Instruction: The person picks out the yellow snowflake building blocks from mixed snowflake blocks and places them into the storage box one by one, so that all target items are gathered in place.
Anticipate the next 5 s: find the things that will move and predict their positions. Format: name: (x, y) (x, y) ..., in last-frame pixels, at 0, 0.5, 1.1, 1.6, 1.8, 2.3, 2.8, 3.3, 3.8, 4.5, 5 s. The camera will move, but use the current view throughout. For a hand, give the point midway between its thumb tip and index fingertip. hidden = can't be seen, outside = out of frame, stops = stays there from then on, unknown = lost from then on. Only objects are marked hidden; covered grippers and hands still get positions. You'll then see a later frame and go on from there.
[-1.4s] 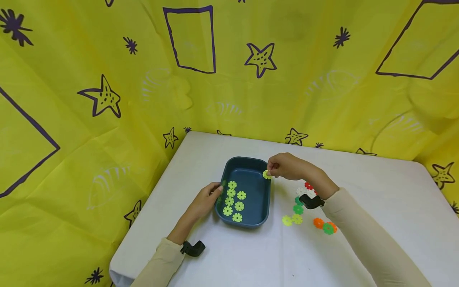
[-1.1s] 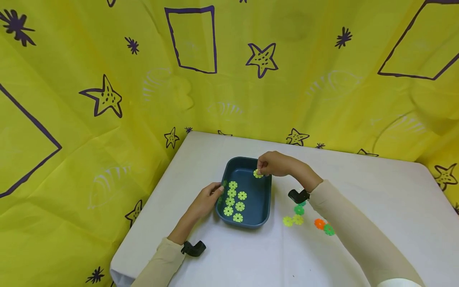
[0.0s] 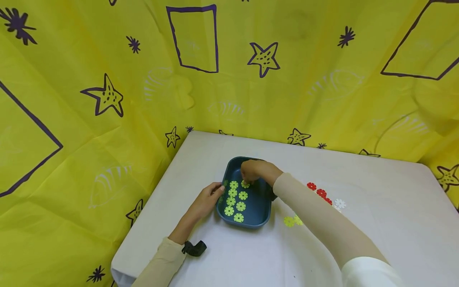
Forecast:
right hand: (248, 184) (248, 186) (248, 186) (258, 176) (272, 178) (301, 210) (304, 223) (303, 226) (304, 227) (308, 227) (311, 219)

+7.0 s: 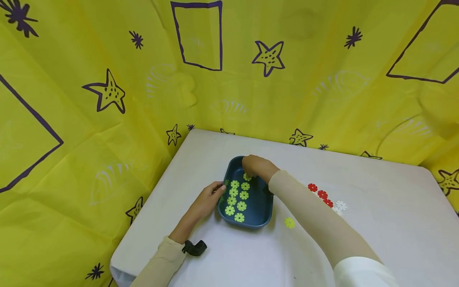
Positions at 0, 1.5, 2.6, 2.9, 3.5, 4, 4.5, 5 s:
yellow snowflake block: (289, 222) (289, 222) (289, 222) (290, 222) (291, 221) (292, 222) (292, 221) (291, 208)
right hand: (251, 177) (256, 166) (296, 223) (294, 225) (292, 225) (296, 222) (296, 221) (297, 209)

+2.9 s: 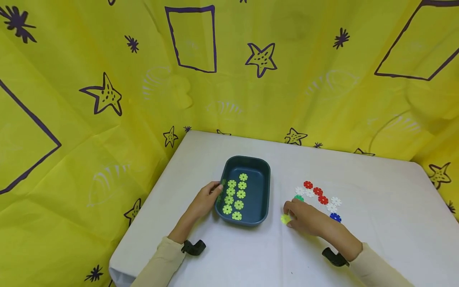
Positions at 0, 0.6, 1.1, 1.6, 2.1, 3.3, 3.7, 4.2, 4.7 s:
yellow snowflake block: (285, 218) (287, 218) (288, 219) (288, 218) (287, 205) (245, 170) (237, 173) stops
right hand: (289, 222) (287, 222) (291, 219) (291, 217) (292, 205) (249, 172) (241, 174) (239, 172) (238, 171)

